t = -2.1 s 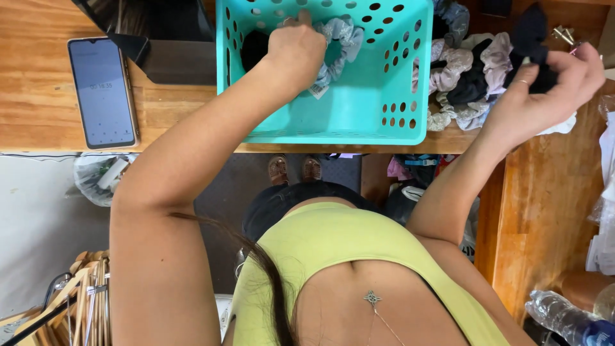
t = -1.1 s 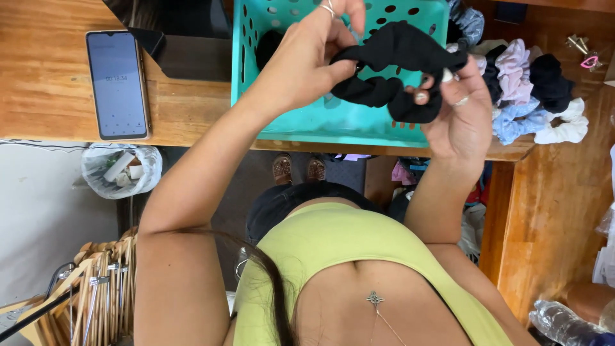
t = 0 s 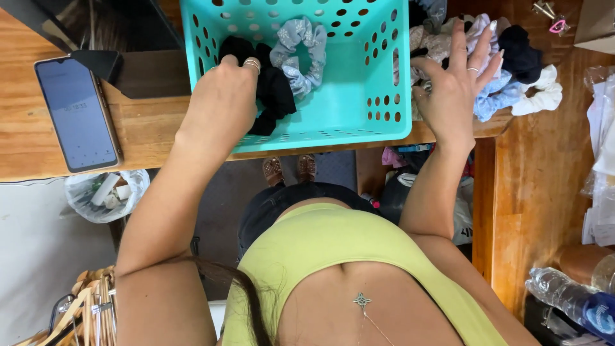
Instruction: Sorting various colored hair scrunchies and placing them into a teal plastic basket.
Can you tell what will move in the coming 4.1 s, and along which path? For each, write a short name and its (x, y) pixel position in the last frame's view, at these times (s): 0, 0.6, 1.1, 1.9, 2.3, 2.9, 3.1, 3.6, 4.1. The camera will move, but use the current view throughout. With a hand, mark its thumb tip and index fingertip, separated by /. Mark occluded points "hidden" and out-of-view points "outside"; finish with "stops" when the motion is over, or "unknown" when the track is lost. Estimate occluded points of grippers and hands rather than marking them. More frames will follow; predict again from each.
black scrunchie: (273, 96) (215, 107) stops
pale pink scrunchie: (430, 46) (411, 72) (363, 96) (322, 104) stops
pink patterned scrunchie: (483, 37) (483, 37) (483, 37) (483, 37) (483, 37) (520, 26) (387, 91) (364, 68) (356, 54)
left hand: (228, 89)/(248, 77) (335, 115)/(319, 22) (313, 95)/(318, 55) (281, 102)/(295, 99) (309, 86)/(298, 58) (328, 94)/(304, 32) (350, 119)/(317, 29) (323, 78)/(329, 54) (321, 65)/(343, 52)
right hand: (422, 81)/(413, 67) (433, 86)/(445, 68) (406, 94)/(400, 76) (483, 72)/(505, 54) (520, 53)/(526, 49) (526, 57)/(529, 47) (413, 94)/(413, 76) (411, 62)/(431, 45) (438, 43)/(431, 35)

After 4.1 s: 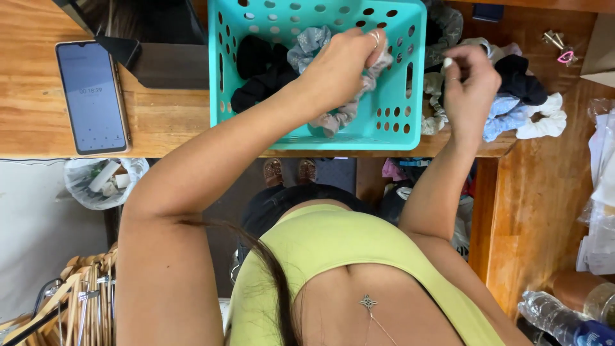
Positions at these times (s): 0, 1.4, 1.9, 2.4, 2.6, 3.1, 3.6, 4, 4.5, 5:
pink patterned scrunchie: (375, 67) (344, 66) stops
grey floral scrunchie: (443, 27) (379, 105) (366, 113) stops
charcoal black satin scrunchie: (469, 81) (469, 81) (469, 81) (469, 81) (467, 78) (441, 101) (356, 115) (326, 113) (312, 113) (315, 114)
cream scrunchie: (476, 45) (476, 45) (476, 45) (476, 45) (476, 45) (476, 45) (476, 45) (476, 45) (476, 45) (469, 61)
left hand: (338, 75)/(362, 64) (356, 98)/(361, 36) (358, 119)/(363, 104) (332, 121)/(335, 136) (347, 129)/(340, 137) (392, 140)/(382, 60) (329, 96)/(315, 85) (319, 106)/(314, 81) (296, 117)/(290, 102) (316, 124)/(304, 94)
right hand: (453, 65)/(447, 56) (436, 102)/(435, 84) (396, 106)/(384, 100) (472, 107)/(469, 89) (445, 114)/(459, 88) (465, 92)/(474, 87) (423, 99)/(425, 96) (368, 107)/(367, 80) (394, 96)/(395, 80) (459, 86)/(466, 77)

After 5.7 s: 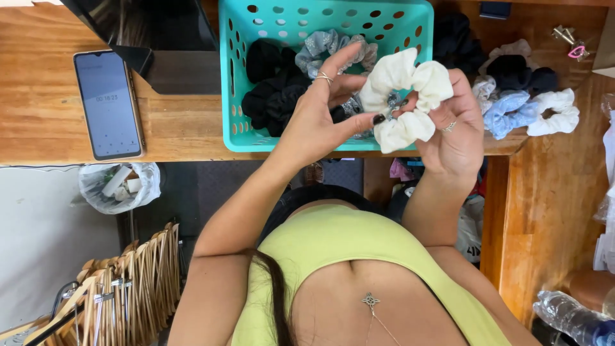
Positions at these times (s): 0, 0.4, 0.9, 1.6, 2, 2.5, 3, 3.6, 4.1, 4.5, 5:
cream scrunchie: (406, 99) (396, 88) (399, 46) (379, 42) stops
light beige scrunchie: hidden hidden hidden (440, 84) (445, 75) (384, 120) (371, 90) (334, 47) (311, 47) stops
large black scrunchie: (455, 43) (455, 43) (455, 43) (455, 43) (455, 43) (455, 43) (455, 43) (455, 43) (455, 43) (464, 39) (385, 76)
left hand: (373, 116)/(355, 45) (340, 90)/(330, 56) (354, 74)/(379, 50) (373, 138)/(378, 84) (396, 147)/(389, 54) (373, 122)/(374, 95) (332, 79)/(315, 66) (294, 45)/(305, 22) (321, 110)/(315, 68) (327, 101)/(307, 43) (386, 124)/(385, 72)
right hand: (439, 106)/(434, 86) (453, 80)/(468, 59) (444, 47)/(456, 17) (441, 106)/(433, 98) (442, 120)/(452, 106) (407, 135)/(406, 105) (424, 100)/(423, 84) (481, 74)/(496, 64) (443, 87)/(437, 81) (472, 64)/(471, 55) (436, 101)/(458, 93)

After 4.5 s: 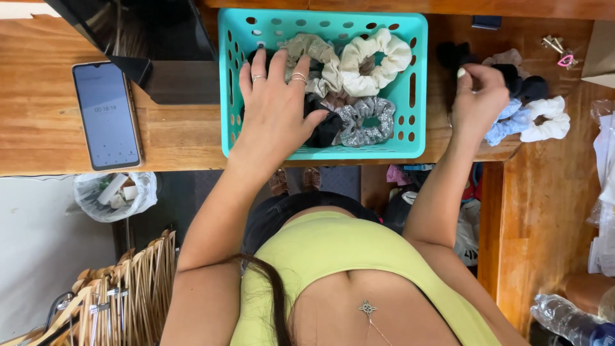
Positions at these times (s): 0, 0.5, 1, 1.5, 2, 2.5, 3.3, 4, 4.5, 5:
large black scrunchie: (455, 62) (377, 136) (344, 118) (341, 107) (343, 110) (361, 117) (369, 122) stops
beige embroidered scrunchie: (477, 105) (477, 105) (477, 105) (477, 105) (477, 105) (477, 105) (459, 104) (398, 119) (383, 107) (326, 101)
left hand: (325, 114)/(304, 59) (382, 138)/(380, 88) (331, 80)/(325, 98) (322, 81)/(323, 80) (345, 110)/(345, 82) (346, 127)/(353, 102) (356, 128)/(347, 95) (379, 119)/(372, 92) (328, 90)/(317, 89) (302, 101)/(301, 71)
right hand: (465, 76)/(463, 68) (431, 115)/(451, 107) (423, 105)/(430, 92) (450, 101)/(463, 97) (408, 107)/(405, 100) (390, 114)/(392, 115) (452, 115)/(472, 100) (412, 122)/(423, 101) (446, 105)/(451, 79) (439, 99)/(457, 78)

